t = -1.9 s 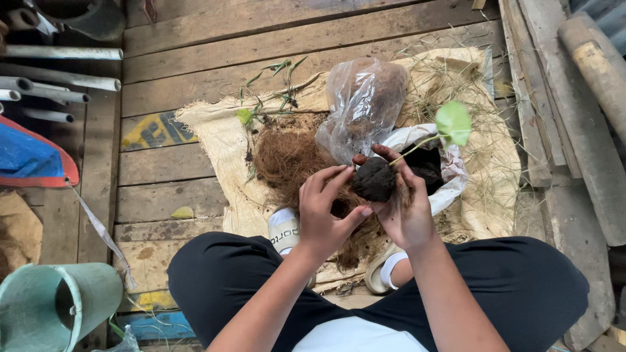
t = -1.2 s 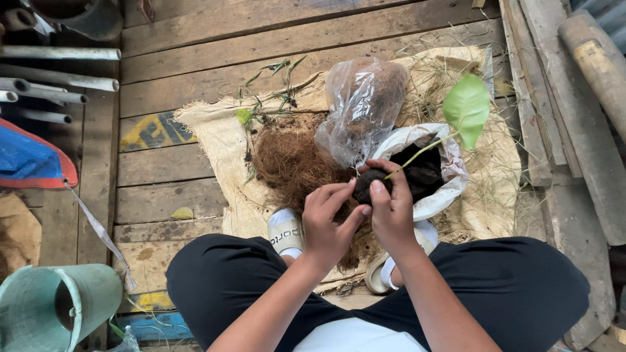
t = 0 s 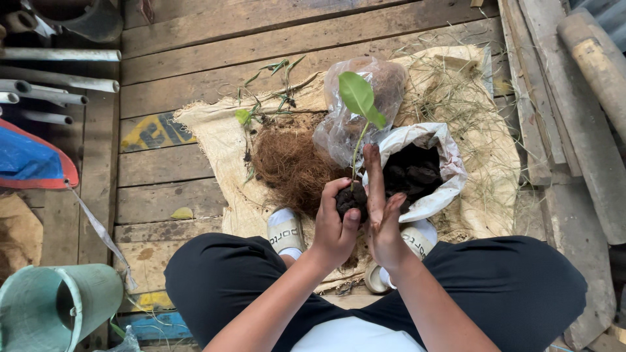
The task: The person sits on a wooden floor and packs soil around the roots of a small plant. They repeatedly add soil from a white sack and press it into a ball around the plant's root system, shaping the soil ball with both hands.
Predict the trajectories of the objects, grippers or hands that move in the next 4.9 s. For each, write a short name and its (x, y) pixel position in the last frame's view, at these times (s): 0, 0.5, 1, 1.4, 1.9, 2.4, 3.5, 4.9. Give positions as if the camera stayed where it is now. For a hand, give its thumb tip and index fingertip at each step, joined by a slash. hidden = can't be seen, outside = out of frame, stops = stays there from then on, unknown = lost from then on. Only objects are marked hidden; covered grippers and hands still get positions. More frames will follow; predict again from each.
seedling with soil root ball: (351, 199) (328, 195) (318, 207) (325, 209) (326, 211) (322, 213) (315, 210) (314, 210)
left hand: (356, 210)/(345, 183) (308, 186)/(326, 172) (286, 178)/(317, 188) (308, 186)/(325, 190) (310, 192)/(332, 192) (308, 193)/(323, 194) (295, 194)/(312, 195) (266, 176)/(313, 190)
right hand: (406, 199)/(374, 148) (346, 202)/(340, 178) (323, 223)/(322, 202) (332, 221)/(335, 195) (332, 224)/(336, 199) (326, 227)/(328, 211) (336, 226)/(326, 208) (378, 190)/(360, 177)

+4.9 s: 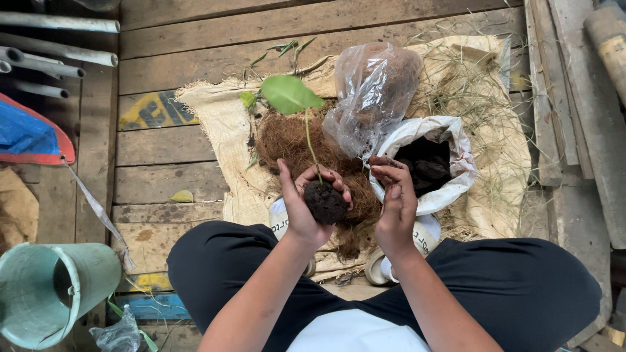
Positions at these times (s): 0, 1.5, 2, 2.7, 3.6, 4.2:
seedling with soil root ball: (325, 201) (333, 198) (347, 203) (344, 183) (386, 189) (383, 197)
left hand: (277, 163)/(325, 180) (310, 179)/(334, 171) (331, 190)/(343, 186) (299, 172)/(337, 158) (358, 190)/(355, 168) (382, 214)/(367, 174)
right hand: (396, 184)/(376, 169) (340, 214)/(333, 189) (341, 208)/(352, 194) (331, 202)/(358, 162) (410, 169)/(385, 157) (400, 173)/(384, 182)

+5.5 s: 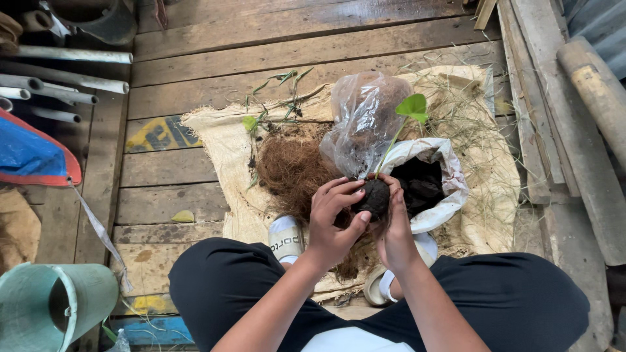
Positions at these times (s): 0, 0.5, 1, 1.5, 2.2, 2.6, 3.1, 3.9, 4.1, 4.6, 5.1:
left hand: (368, 215)/(361, 196) (363, 211)/(357, 200) (367, 211)/(363, 200) (369, 219)/(373, 200) (376, 224)/(371, 188) (372, 231)/(364, 183) (376, 217)/(359, 185) (372, 221)/(367, 203) (369, 217)/(365, 205) (367, 223)/(369, 205) (367, 225)/(357, 193)
right hand: (405, 189)/(374, 177) (407, 200)/(376, 182) (413, 199)/(377, 181) (389, 198)/(378, 182) (407, 189)/(390, 179) (402, 182)/(379, 184) (409, 186)/(385, 182) (412, 189)/(390, 182) (409, 191)/(386, 182) (407, 187)/(387, 178) (379, 193)/(372, 182)

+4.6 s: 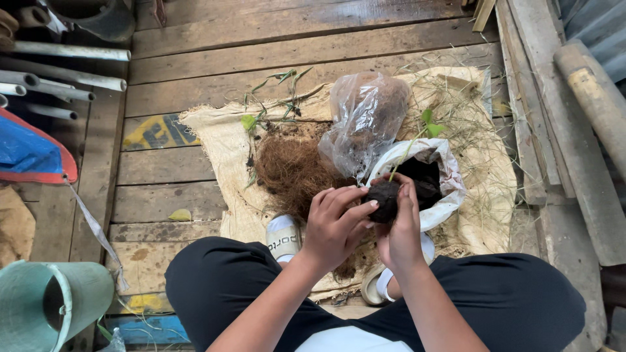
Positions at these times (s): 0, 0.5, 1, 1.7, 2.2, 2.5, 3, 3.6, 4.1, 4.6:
left hand: (369, 223)/(372, 205) (371, 225)/(360, 192) (374, 226)/(367, 197) (366, 213)/(360, 198) (366, 215)/(361, 206) (368, 216)/(364, 199) (369, 215)/(360, 201) (370, 217)/(357, 190) (373, 229)/(365, 203) (378, 231)/(368, 192)
right hand: (410, 187)/(390, 178) (382, 193)/(374, 182) (387, 190)/(374, 173) (393, 188)/(378, 176) (403, 182)/(389, 170) (401, 182)/(392, 169) (400, 183)/(392, 168) (403, 183)/(389, 166) (404, 187)/(381, 175) (406, 184)/(380, 181)

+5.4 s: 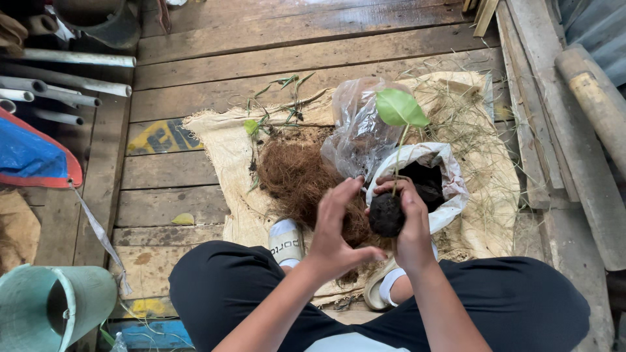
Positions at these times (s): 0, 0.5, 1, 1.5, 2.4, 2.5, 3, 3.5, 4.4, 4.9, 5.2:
seedling with soil root ball: (386, 214) (354, 222) (337, 212) (318, 203) (327, 209) (327, 211) (332, 212) stops
left hand: (391, 261)/(356, 183) (329, 197)/(355, 201) (294, 192)/(334, 199) (302, 196)/(313, 182) (307, 195)/(321, 185) (308, 194)/(322, 185) (312, 195)/(328, 190) (315, 197)/(328, 191) (316, 197)/(330, 191) stops
right hand: (408, 192)/(383, 191) (415, 204)/(383, 171) (414, 173)/(426, 169) (394, 204)/(401, 194) (410, 185)/(420, 172) (414, 183)/(425, 170) (420, 185)/(419, 168) (411, 179)/(423, 165) (421, 185)/(417, 173) (425, 181)/(420, 167) (422, 181)/(419, 165)

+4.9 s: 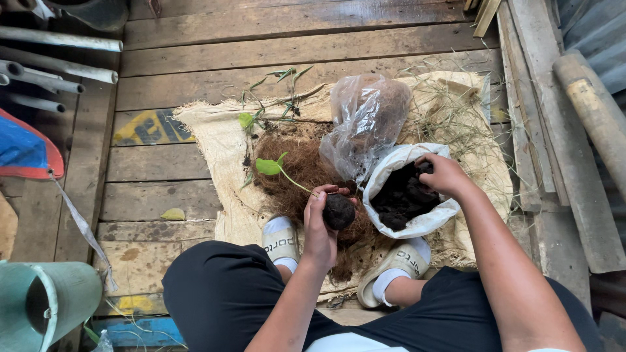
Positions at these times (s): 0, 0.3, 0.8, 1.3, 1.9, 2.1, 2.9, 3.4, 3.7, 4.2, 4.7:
seedling with soil root ball: (337, 211) (339, 211) (340, 211) (340, 212) (340, 211) (340, 210) (337, 212) (343, 201) (331, 199) (326, 199) (333, 205)
clump of dark soil: hidden hidden hidden hidden hidden hidden (425, 166) (426, 160) (424, 161) (422, 156) (360, 201)
left hand: (321, 194)/(333, 187) (324, 193)/(335, 187) (325, 194)/(336, 188) (325, 193)/(335, 187) (325, 192)/(335, 187) (325, 192)/(335, 187) (298, 191)/(335, 190) (329, 190)/(333, 179) (312, 187)/(326, 180) (304, 187)/(318, 178) (301, 194)/(323, 183)
right hand: (423, 178)/(419, 164) (421, 178)/(418, 162) (414, 179)/(413, 170) (411, 181)/(425, 176) (418, 179)/(419, 171) (423, 153)/(421, 172) (422, 149)/(430, 162) (412, 163)/(418, 160) (416, 163)/(417, 161) (414, 160)/(417, 149) (358, 202)/(355, 190)

